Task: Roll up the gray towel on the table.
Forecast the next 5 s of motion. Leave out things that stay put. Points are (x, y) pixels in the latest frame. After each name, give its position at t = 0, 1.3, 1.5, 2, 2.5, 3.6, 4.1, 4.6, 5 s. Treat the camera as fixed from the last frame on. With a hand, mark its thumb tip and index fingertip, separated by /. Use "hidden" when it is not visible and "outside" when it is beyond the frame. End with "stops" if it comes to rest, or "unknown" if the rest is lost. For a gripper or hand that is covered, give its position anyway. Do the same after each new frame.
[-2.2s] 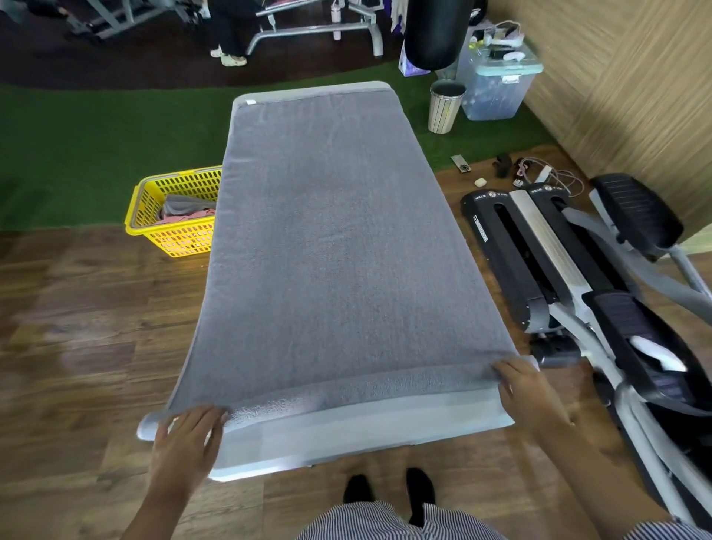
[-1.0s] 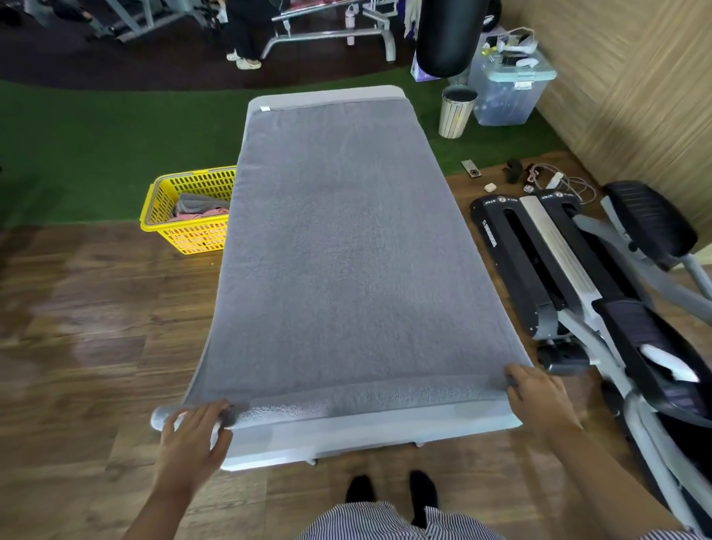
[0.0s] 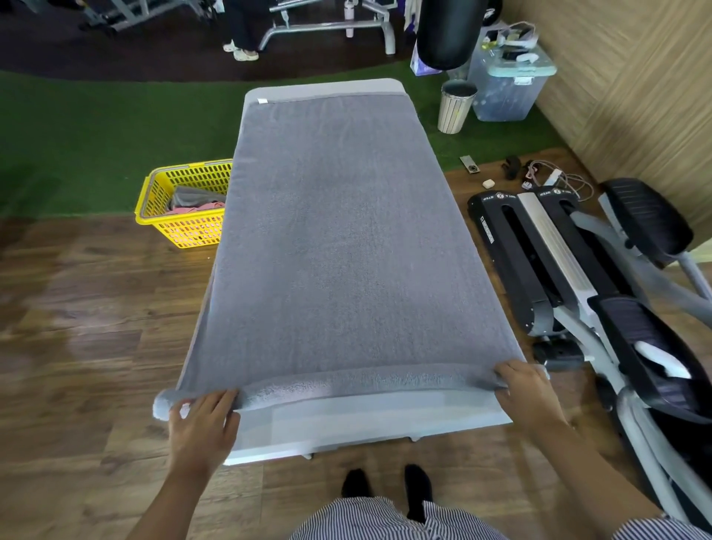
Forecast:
gray towel: (342, 249) (342, 248) (342, 249) (343, 251) (342, 255) (341, 266) (340, 262) (344, 269) (343, 271)
left hand: (228, 409)/(229, 400) (239, 404)/(246, 385) (244, 403)/(251, 383) (240, 392)/(241, 383) (240, 404)/(245, 396) (208, 411)/(219, 397) (209, 411)/(214, 397) (236, 406)/(248, 385) (250, 401)/(253, 382)
right hand: (513, 407)/(500, 389) (510, 384)/(490, 362) (505, 389)/(488, 367) (517, 385)/(495, 365) (508, 378)/(491, 370) (502, 381)/(490, 372) (495, 386)/(484, 361) (502, 396)/(483, 370) (506, 385)/(491, 370)

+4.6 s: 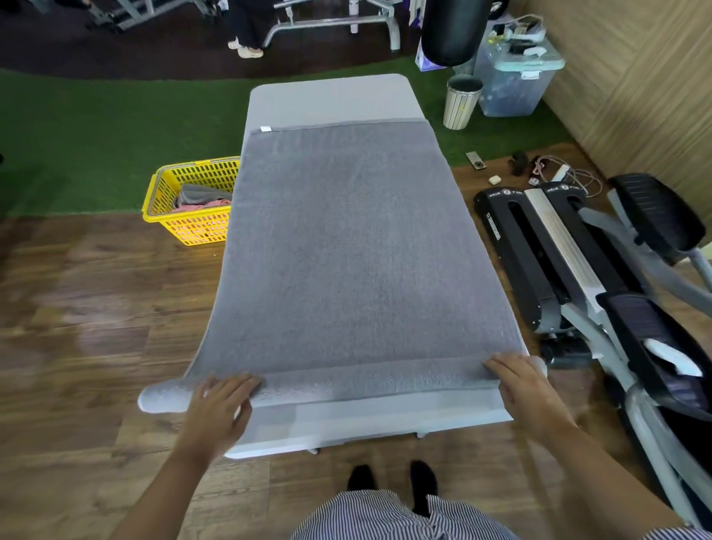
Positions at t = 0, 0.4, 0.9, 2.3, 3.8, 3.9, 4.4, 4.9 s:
left hand: (244, 401)/(256, 381) (257, 396)/(261, 377) (253, 395)/(264, 376) (220, 408)/(228, 383) (254, 405)/(250, 382) (254, 402)/(251, 387) (267, 388)/(264, 367) (261, 385)/(258, 372)
right hand: (509, 392)/(490, 367) (513, 381)/(498, 367) (511, 385)/(499, 358) (520, 374)/(502, 345) (508, 383)/(494, 355) (509, 379)/(495, 358) (501, 356)/(486, 334) (504, 352)/(493, 337)

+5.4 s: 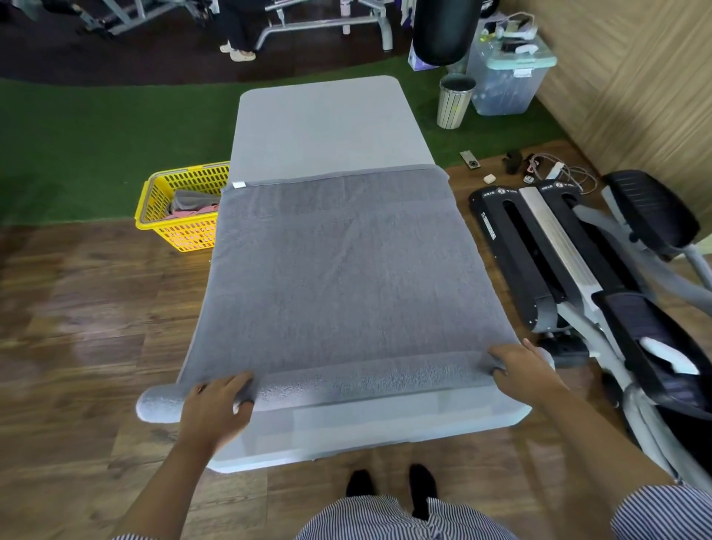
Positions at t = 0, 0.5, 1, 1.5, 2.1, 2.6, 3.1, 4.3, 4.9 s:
gray towel: (343, 289) (343, 290) (343, 289) (343, 296) (343, 303) (346, 316) (346, 307) (350, 320) (354, 336)
left hand: (244, 403)/(246, 389) (257, 414)/(257, 392) (259, 407)/(257, 384) (258, 401)/(258, 381) (253, 403)/(253, 385) (250, 415)/(249, 407) (264, 410)/(260, 389) (256, 389)/(256, 371) (264, 403)/(261, 388)
right hand: (499, 367)/(491, 367) (500, 384)/(489, 364) (496, 373)/(486, 345) (503, 360)/(488, 345) (504, 364)/(489, 345) (502, 371)/(501, 367) (499, 380)/(486, 354) (496, 354)/(485, 339) (491, 371)/(490, 359)

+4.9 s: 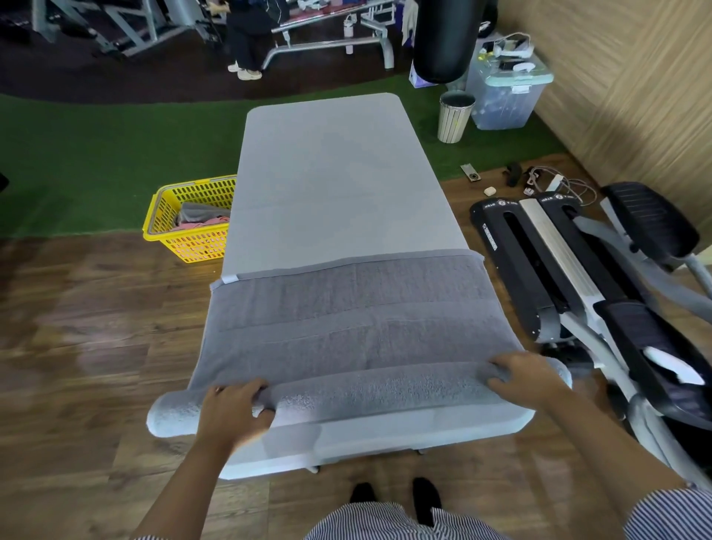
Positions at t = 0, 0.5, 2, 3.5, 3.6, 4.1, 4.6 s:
gray towel: (356, 343) (354, 335) (358, 363) (362, 370) (362, 367) (364, 358) (359, 357)
left hand: (267, 408)/(265, 394) (275, 412)/(270, 388) (277, 422)/(274, 397) (270, 405)/(272, 374) (265, 391)/(267, 367) (223, 407)/(237, 362) (288, 336)/(316, 320)
right hand: (492, 377)/(491, 366) (495, 386)/(482, 359) (485, 383)/(488, 368) (491, 373)/(483, 342) (497, 360)/(486, 338) (486, 353)/(472, 328) (395, 305)/(369, 287)

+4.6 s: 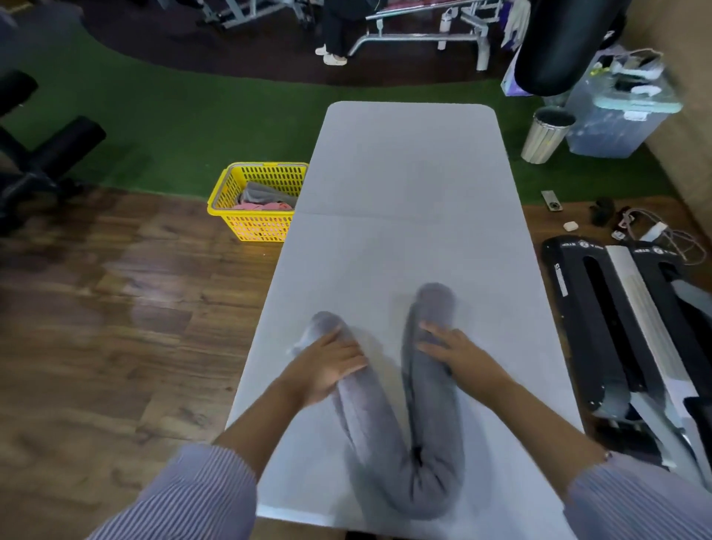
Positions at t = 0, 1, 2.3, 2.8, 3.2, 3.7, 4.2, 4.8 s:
gray towel: (400, 418) (400, 409) (414, 408) (413, 416) (415, 402) (414, 380) (410, 414) (419, 413)
left hand: (328, 374)/(361, 362) (346, 383)/(386, 348) (278, 422)/(305, 378) (285, 432)/(302, 386) (308, 399)/(321, 373) (265, 403)/(300, 357) (357, 372)/(388, 356) (384, 379)/(416, 323)
right hand: (452, 365)/(426, 337) (428, 393)/(423, 346) (572, 484)/(554, 427) (558, 459)/(543, 418) (563, 433)/(538, 390) (558, 446)/(535, 388) (454, 378)/(440, 339) (462, 374)/(436, 350)

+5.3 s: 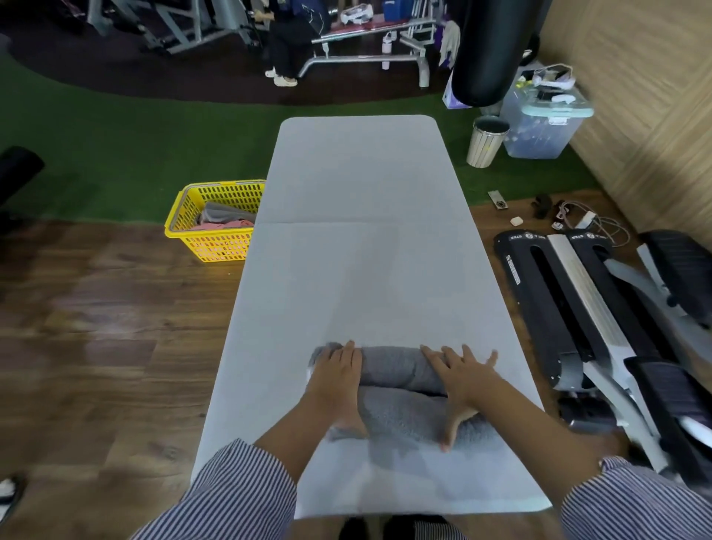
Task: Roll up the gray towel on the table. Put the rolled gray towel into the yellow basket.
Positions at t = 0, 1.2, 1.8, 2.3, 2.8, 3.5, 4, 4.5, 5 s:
gray towel: (400, 392) (166, 462) (20, 425) (47, 285) (112, 214) (206, 209) (224, 192) (231, 214) (241, 208)
left hand: (367, 431)/(363, 344) (140, 516)/(103, 440) outside (18, 306)/(23, 256) (89, 226)/(101, 201) (196, 217)/(197, 196) (213, 199)/(213, 183) (213, 223)/(220, 206) (229, 208)/(232, 199)
right hand: (442, 446)/(424, 342) (224, 465)/(185, 406) (66, 439)/(48, 375) (65, 297)/(80, 258) (106, 226)/(142, 210) (213, 219)/(224, 197) (230, 197)/(239, 184) (243, 222)/(249, 215) (253, 221)/(260, 210)

